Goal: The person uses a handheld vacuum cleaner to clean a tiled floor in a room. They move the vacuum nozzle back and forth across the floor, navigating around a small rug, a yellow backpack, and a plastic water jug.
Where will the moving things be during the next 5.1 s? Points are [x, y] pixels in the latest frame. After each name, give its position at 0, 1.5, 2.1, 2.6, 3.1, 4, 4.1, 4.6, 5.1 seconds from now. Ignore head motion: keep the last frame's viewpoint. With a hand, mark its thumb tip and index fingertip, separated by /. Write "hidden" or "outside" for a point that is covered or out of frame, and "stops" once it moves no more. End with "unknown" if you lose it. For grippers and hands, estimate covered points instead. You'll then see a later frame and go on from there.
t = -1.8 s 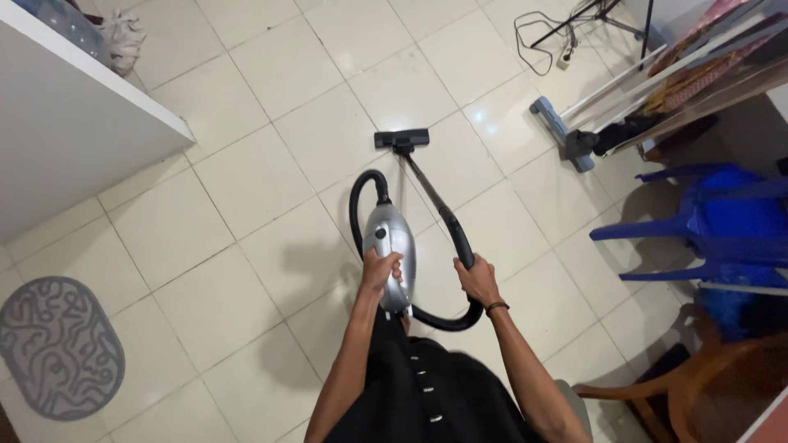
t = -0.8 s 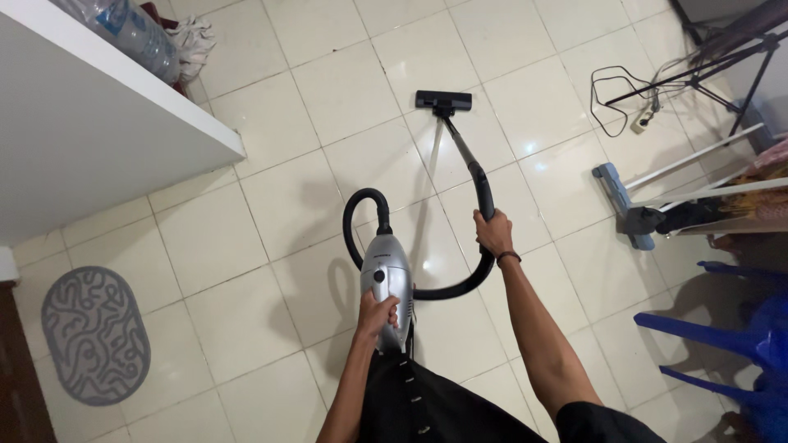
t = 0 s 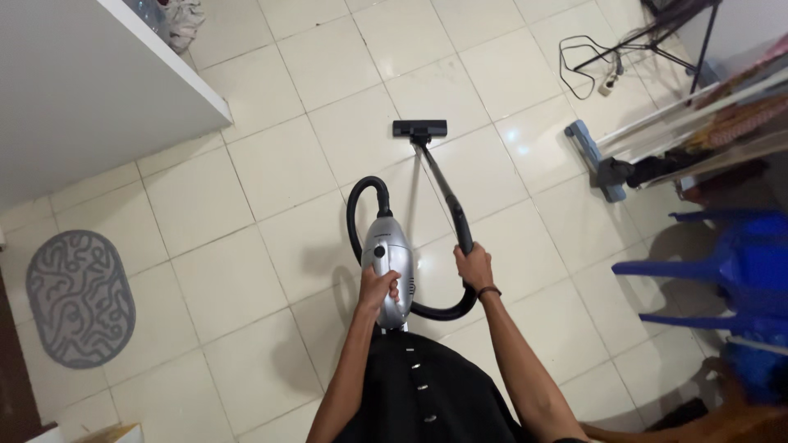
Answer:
silver handheld vacuum cleaner with black hose and nozzle: [387, 263] [363, 240] [370, 262] [365, 256] [355, 241] [349, 244] [349, 250] [350, 247] [343, 220]
left hand: [398, 274]/[393, 270] [373, 250]/[369, 249] [380, 270]/[376, 270] [375, 267]/[371, 264] [367, 250]/[364, 251] [359, 250]/[355, 250] [361, 255]/[356, 255] [362, 252]/[357, 254] [353, 224]/[350, 225]
right hand: [456, 246]/[462, 255] [436, 182]/[441, 187] [434, 271]/[441, 274] [433, 245]/[437, 249] [432, 170]/[436, 176] [418, 222]/[424, 227] [416, 237]/[422, 240] [409, 221]/[417, 225] [391, 152]/[398, 155]

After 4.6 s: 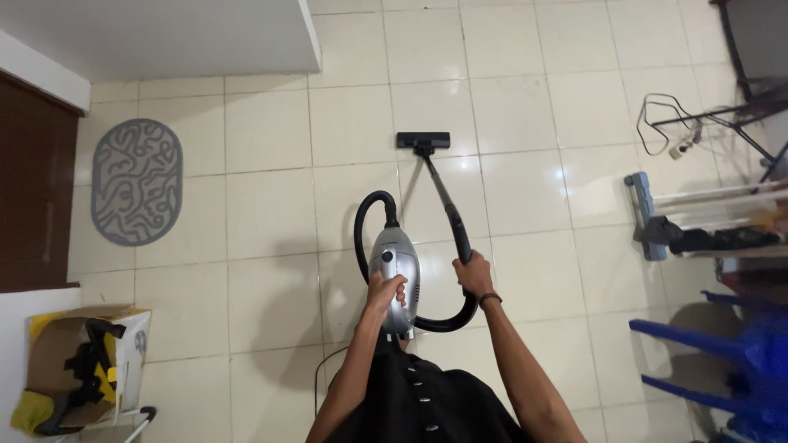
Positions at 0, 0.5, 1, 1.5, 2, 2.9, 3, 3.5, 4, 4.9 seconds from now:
silver handheld vacuum cleaner with black hose and nozzle: [394, 269] [393, 242] [390, 231] [403, 278] [392, 281] [384, 258] [383, 260] [384, 265] [371, 231] [360, 229]
left hand: [405, 279]/[400, 279] [405, 251]/[402, 250] [403, 237]/[398, 236] [416, 286]/[412, 286] [406, 291]/[402, 292] [398, 266]/[393, 266] [398, 267]/[395, 269] [398, 273]/[393, 272] [386, 239]/[381, 235] [374, 234]/[368, 232]
right hand: [456, 259]/[462, 264] [453, 186]/[458, 190] [457, 213]/[462, 217] [459, 282]/[465, 286] [450, 241]/[455, 244] [445, 222]/[451, 226] [443, 240]/[448, 243] [439, 248]/[445, 249] [429, 178]/[434, 180] [420, 204]/[426, 205]

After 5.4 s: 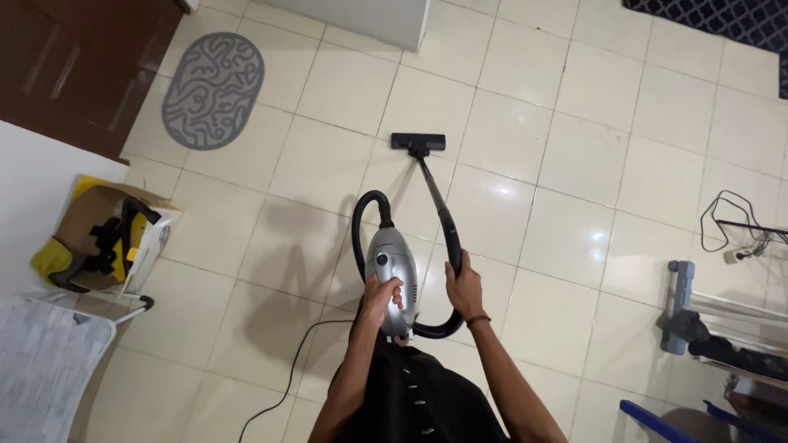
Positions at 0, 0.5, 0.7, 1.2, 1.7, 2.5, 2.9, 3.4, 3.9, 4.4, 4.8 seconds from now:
silver handheld vacuum cleaner with black hose and nozzle: [390, 271] [391, 265] [390, 265] [387, 264] [386, 253] [388, 229] [384, 221] [386, 200] [389, 201] [397, 197] [409, 184]
left hand: [401, 282]/[396, 281] [402, 278]/[397, 272] [400, 280]/[397, 276] [397, 274]/[391, 274] [399, 265]/[395, 262] [400, 236]/[395, 236] [396, 225]/[392, 226] [397, 204]/[392, 205] [399, 204]/[394, 207] [407, 197]/[404, 200] [419, 183]/[418, 187]
right hand: [447, 262]/[459, 248] [461, 176]/[467, 178] [461, 168]/[465, 170] [453, 280]/[465, 268] [444, 195]/[452, 191] [446, 221]/[453, 220] [450, 166]/[456, 168] [450, 118]/[456, 122] [451, 100]/[457, 106] [446, 87]/[455, 93] [450, 57]/[461, 58]

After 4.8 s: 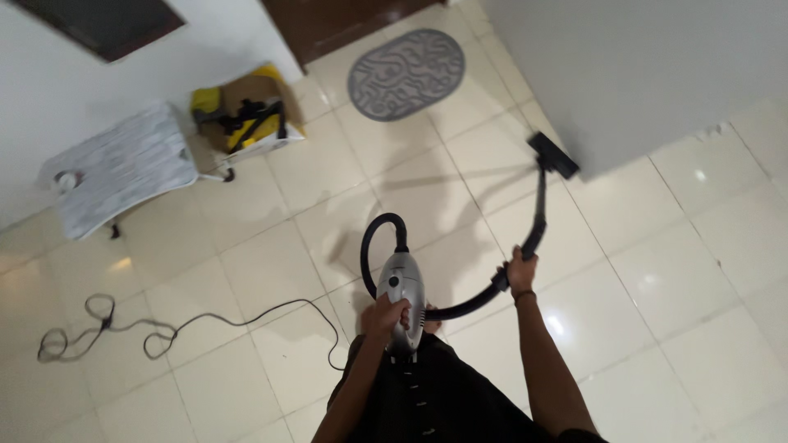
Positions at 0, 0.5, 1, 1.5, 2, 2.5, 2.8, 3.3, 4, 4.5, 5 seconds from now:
silver handheld vacuum cleaner with black hose and nozzle: [401, 295] [404, 292] [370, 301] [362, 319] [360, 314] [352, 306] [349, 302] [341, 294] [293, 306] [230, 318] [229, 354]
left hand: [409, 303]/[406, 305] [412, 300]/[408, 298] [381, 311]/[380, 309] [372, 328]/[369, 326] [366, 331]/[364, 326] [360, 319]/[357, 318] [353, 315]/[351, 312] [344, 308]/[342, 302] [293, 319]/[289, 315] [231, 329]/[229, 326] [226, 360]/[224, 356]
right hand: [515, 241]/[522, 247] [516, 265]/[523, 268] [504, 300]/[509, 304] [493, 293]/[501, 297] [475, 285]/[477, 292] [465, 282]/[464, 293] [469, 278]/[467, 289] [465, 268]/[459, 279] [408, 288]/[402, 298] [360, 300]/[353, 310] [349, 349]/[340, 360]

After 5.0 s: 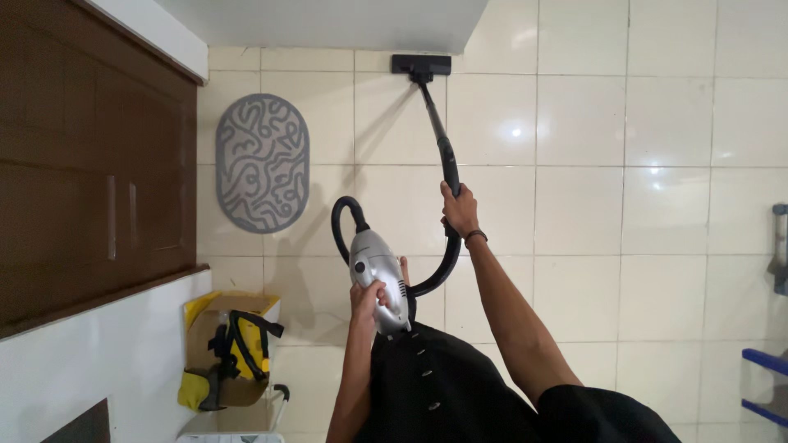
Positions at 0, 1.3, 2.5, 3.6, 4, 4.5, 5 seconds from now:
silver handheld vacuum cleaner with black hose and nozzle: [378, 276] [375, 309] [374, 285] [377, 299] [380, 316] [374, 311] [359, 305]
left hand: [383, 283]/[380, 283] [384, 316]/[380, 315] [381, 294]/[377, 293] [387, 310]/[384, 310] [391, 326]/[386, 323] [383, 321]/[379, 320] [369, 315]/[364, 314]
right hand: [443, 183]/[447, 198] [430, 293]/[435, 305] [441, 197]/[444, 211] [433, 261]/[437, 274] [433, 302]/[437, 313] [433, 278]/[436, 288] [439, 228]/[442, 239]

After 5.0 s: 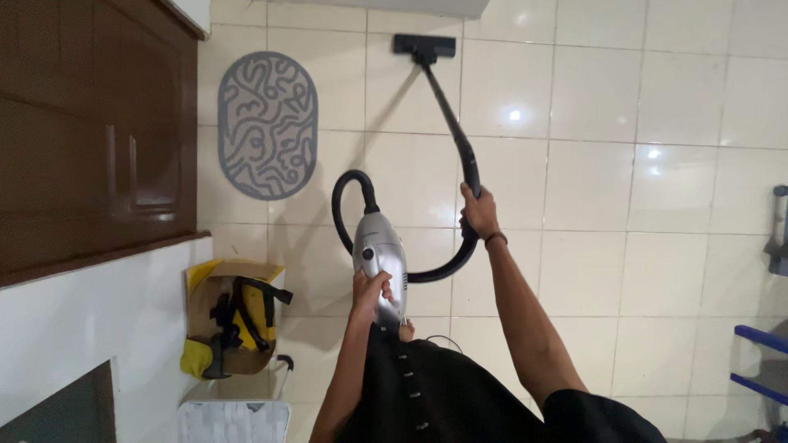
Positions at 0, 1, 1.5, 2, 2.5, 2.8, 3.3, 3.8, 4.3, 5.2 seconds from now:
silver handheld vacuum cleaner with black hose and nozzle: [379, 265] [375, 264] [391, 279] [383, 267] [364, 227] [359, 219] [365, 209] [390, 160] [378, 166] [373, 194]
left hand: [389, 275]/[384, 275] [389, 275]/[385, 273] [405, 288]/[400, 285] [396, 274]/[392, 274] [378, 237]/[373, 236] [372, 227]/[368, 227] [378, 216]/[373, 214] [406, 170]/[401, 165] [392, 172]/[390, 171] [387, 198]/[383, 198]
right hand: [463, 183]/[464, 195] [430, 224]/[435, 235] [460, 262]/[465, 271] [445, 207]/[451, 216] [429, 122]/[435, 136] [430, 111]/[435, 125] [422, 126]/[429, 138] [443, 86]/[453, 101] [443, 73]/[452, 87] [440, 117]/[450, 128]

